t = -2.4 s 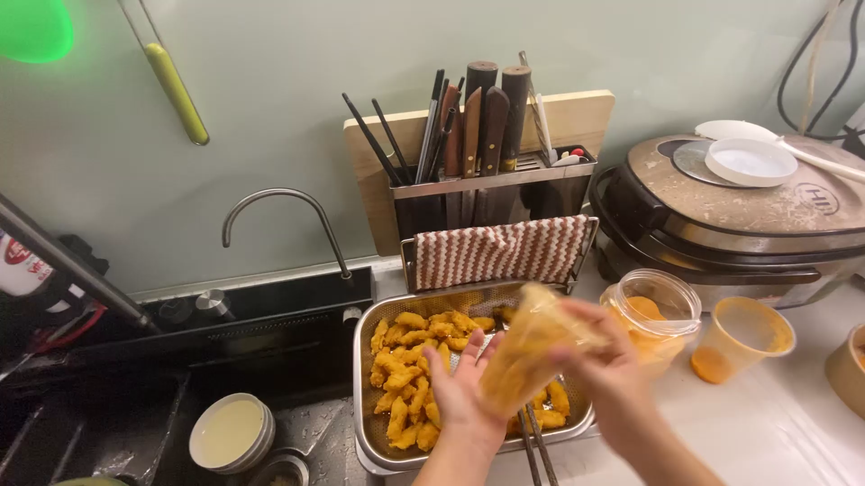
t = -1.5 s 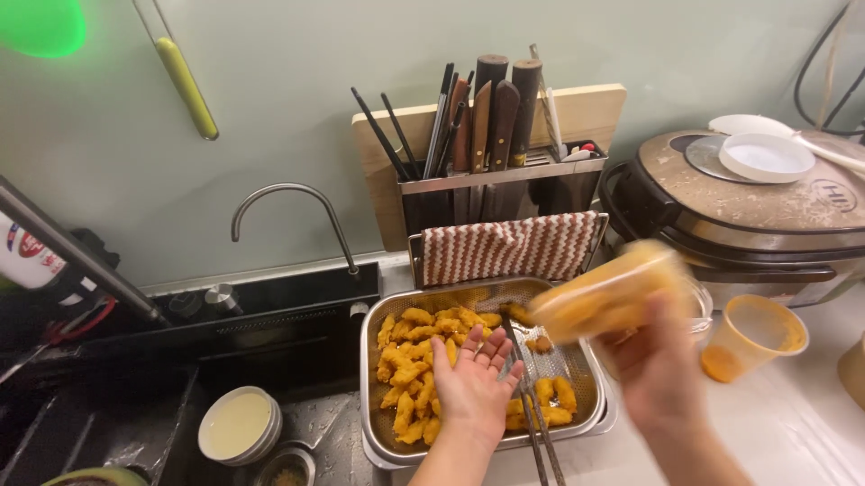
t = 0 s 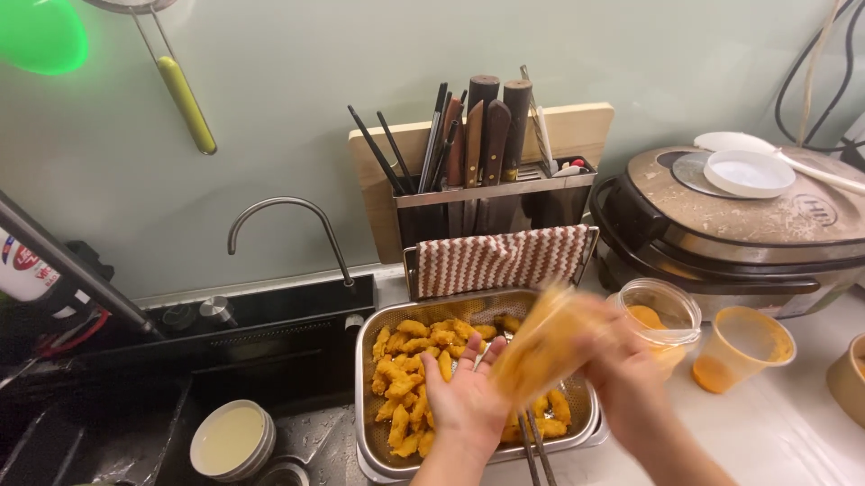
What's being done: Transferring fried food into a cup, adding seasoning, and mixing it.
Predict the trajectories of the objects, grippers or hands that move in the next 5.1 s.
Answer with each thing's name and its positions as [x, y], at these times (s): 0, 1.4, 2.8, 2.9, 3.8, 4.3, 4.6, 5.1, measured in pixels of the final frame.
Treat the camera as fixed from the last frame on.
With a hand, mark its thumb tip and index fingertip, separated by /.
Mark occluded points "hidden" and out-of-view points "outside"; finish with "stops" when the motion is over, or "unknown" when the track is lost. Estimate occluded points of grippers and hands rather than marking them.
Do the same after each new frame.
clear plastic cup: [543, 348] [607, 303] [560, 336] [528, 368] [566, 389] [566, 391] [548, 380] [493, 374]
clear plastic cup lid: [576, 308] [669, 288] [607, 296] [560, 328] [600, 377] [599, 382] [665, 429] [647, 423]
left hand: [421, 353]/[479, 338] [434, 345]/[481, 342] [430, 352]/[486, 339] [432, 353]/[484, 343] [581, 441]/[558, 399] [582, 435]/[552, 393] [562, 426]/[543, 352] [514, 412]/[485, 343]
right hand: [590, 333]/[583, 305] [652, 301]/[621, 283] [613, 322]/[591, 305] [566, 355]/[561, 322] [592, 314]/[562, 341] [630, 354]/[597, 340] [697, 384]/[674, 381] [562, 403]/[544, 370]

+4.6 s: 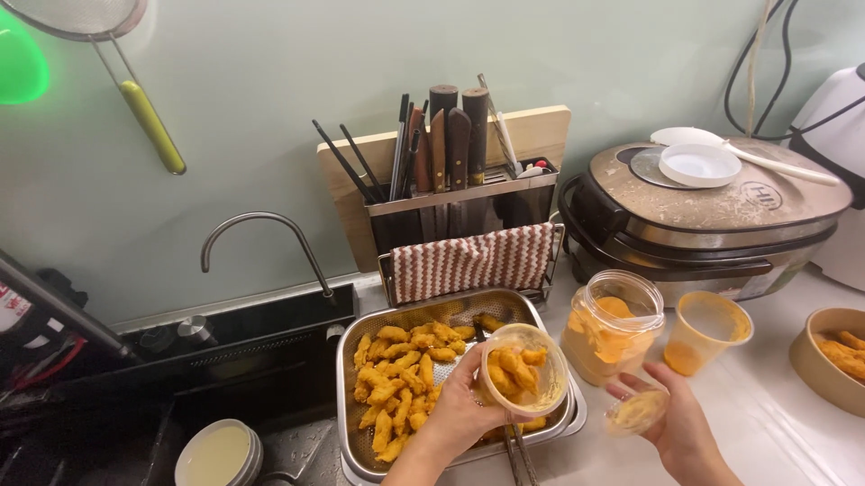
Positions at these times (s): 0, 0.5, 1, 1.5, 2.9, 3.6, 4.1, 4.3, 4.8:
clear plastic cup: [519, 373] [468, 371] [535, 381] [792, 330] [831, 336] [853, 332] [815, 332] [827, 330] [788, 317]
clear plastic cup lid: [637, 412] [656, 390] [676, 368] stops
pair of long dark chopsticks: [518, 451] [518, 451] [629, 330] outside outside outside outside outside outside
left hand: [533, 415]/[514, 347] [488, 406]/[458, 343] [558, 429]/[531, 347] [822, 368]/[777, 313] [825, 365]/[806, 310] outside/[834, 306] [837, 362]/[800, 312] [822, 355]/[806, 305] [803, 342]/[766, 296]
right hand: [661, 367]/[642, 366] [537, 395]/[518, 364] [570, 335]/[571, 327] outside outside outside outside outside outside

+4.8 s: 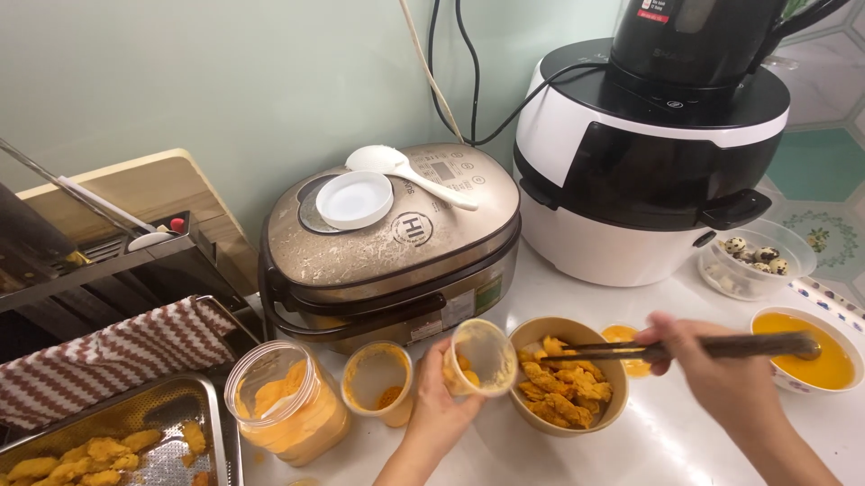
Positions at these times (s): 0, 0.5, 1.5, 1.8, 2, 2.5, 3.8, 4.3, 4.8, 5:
clear plastic cup: [477, 360] [491, 367] [523, 361] [526, 368] [535, 373] [499, 358] [479, 349] [499, 358] [479, 355] [486, 366]
pair of long dark chopsticks: [680, 348] [692, 378] [665, 381] [674, 388] [683, 378] [704, 346] [709, 357] [690, 374] [731, 353] [714, 361]
left hand: [488, 389]/[459, 339] [521, 394]/[486, 334] [523, 396]/[504, 338] [542, 398]/[507, 337] [529, 397]/[508, 344] [490, 384]/[467, 343] [487, 380]/[452, 341] [491, 381]/[466, 342] [474, 379]/[449, 338] [486, 386]/[463, 342]
right hand: [673, 316]/[653, 329] [688, 343]/[660, 346] [650, 348]/[622, 366] [670, 353]/[635, 373] [693, 344]/[648, 366] [790, 317]/[721, 343] [742, 312]/[694, 344] [673, 353]/[651, 352] [708, 319]/[684, 330] [697, 335]/[682, 341]

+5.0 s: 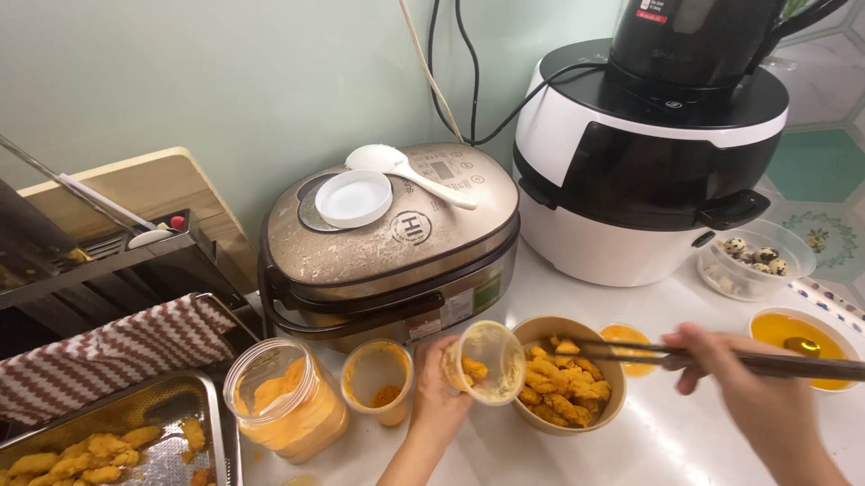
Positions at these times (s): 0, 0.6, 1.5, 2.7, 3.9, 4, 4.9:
clear plastic cup: [484, 363] [474, 349] [514, 381] [387, 366] [427, 406] [417, 400] [412, 386]
pair of long dark chopsticks: [710, 359] [689, 358] [605, 386] [609, 346] [524, 364] [522, 367] [557, 344]
left hand: [483, 384]/[461, 340] [478, 379]/[448, 333] [495, 383]/[484, 339] [401, 432]/[368, 369] [391, 475]/[390, 383] [386, 468]/[384, 383] [384, 417]/[367, 333]
right hand: [692, 333]/[678, 338] [676, 335]/[648, 343] [550, 364]/[556, 374] [622, 281]/[591, 331] [499, 349]/[490, 367] [502, 332]/[494, 357] [552, 305]/[538, 339]

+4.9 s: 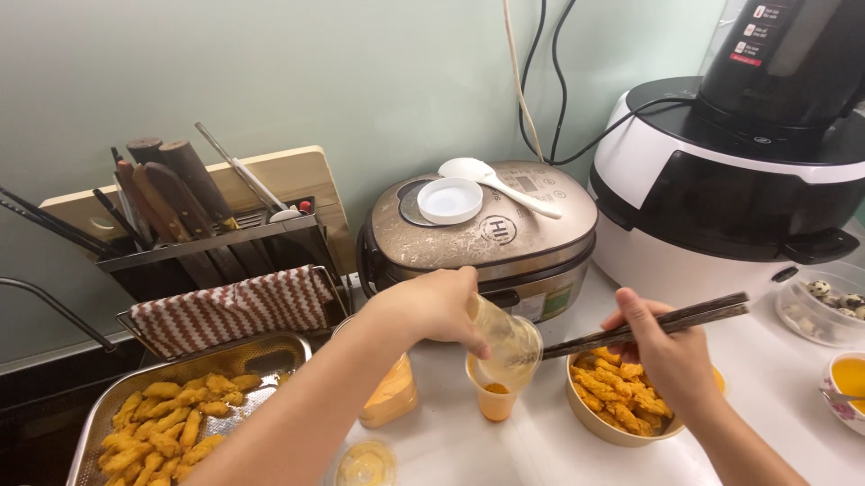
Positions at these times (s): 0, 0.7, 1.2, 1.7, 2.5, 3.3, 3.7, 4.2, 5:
clear plastic cup: [503, 343] [543, 329] [537, 356] [651, 425] outside [518, 393] [390, 415] [342, 405] [150, 471]
pair of long dark chopsticks: [629, 331] [814, 284] [663, 353] outside outside [654, 402] [583, 347] [484, 355] [284, 371]
brown paper bowl of fried food: [624, 392] [624, 392] [618, 381] outside outside hidden hidden hidden hidden
empty brown paper bowl: hidden hidden hidden hidden outside outside [529, 425] [554, 433] hidden
left hand: [481, 361]/[466, 299] [519, 387]/[544, 362] [516, 395]/[539, 383] unknown
right hand: [628, 295]/[610, 327] [805, 224]/[758, 263] [661, 374]/[665, 376] outside outside [639, 433]/[655, 438] [572, 379]/[587, 376] unknown

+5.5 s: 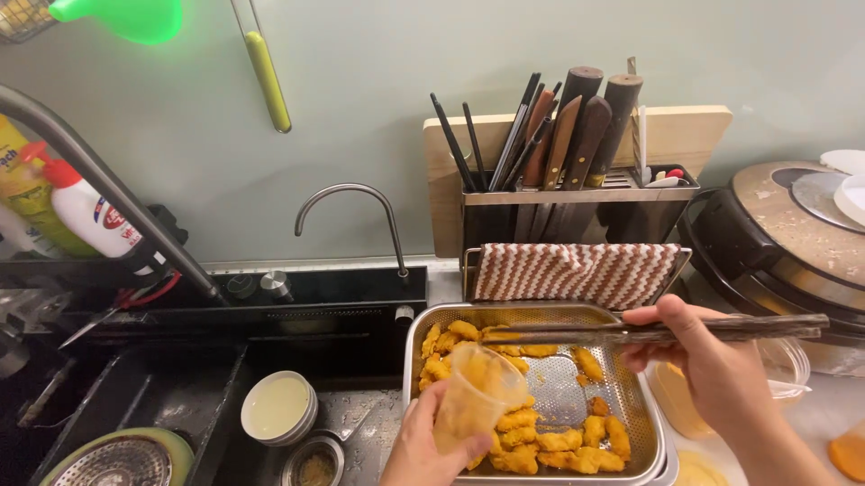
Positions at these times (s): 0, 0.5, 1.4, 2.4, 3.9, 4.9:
clear plastic cup: [476, 397] [467, 401] [472, 388] [427, 364] [446, 372] [418, 358]
pair of long dark chopsticks: [655, 331] [630, 332] [638, 316] [614, 333] [630, 302] [580, 349]
left hand: [486, 442]/[452, 380] [475, 441]/[444, 373] [485, 428]/[451, 366] [457, 396]/[418, 343] [468, 403]/[432, 353] [444, 386]/[402, 330]
right hand: [673, 302]/[638, 317] [618, 320]/[598, 326] [657, 286]/[628, 302] [594, 322]/[582, 321] [638, 269]/[609, 288] [563, 341]/[555, 347]

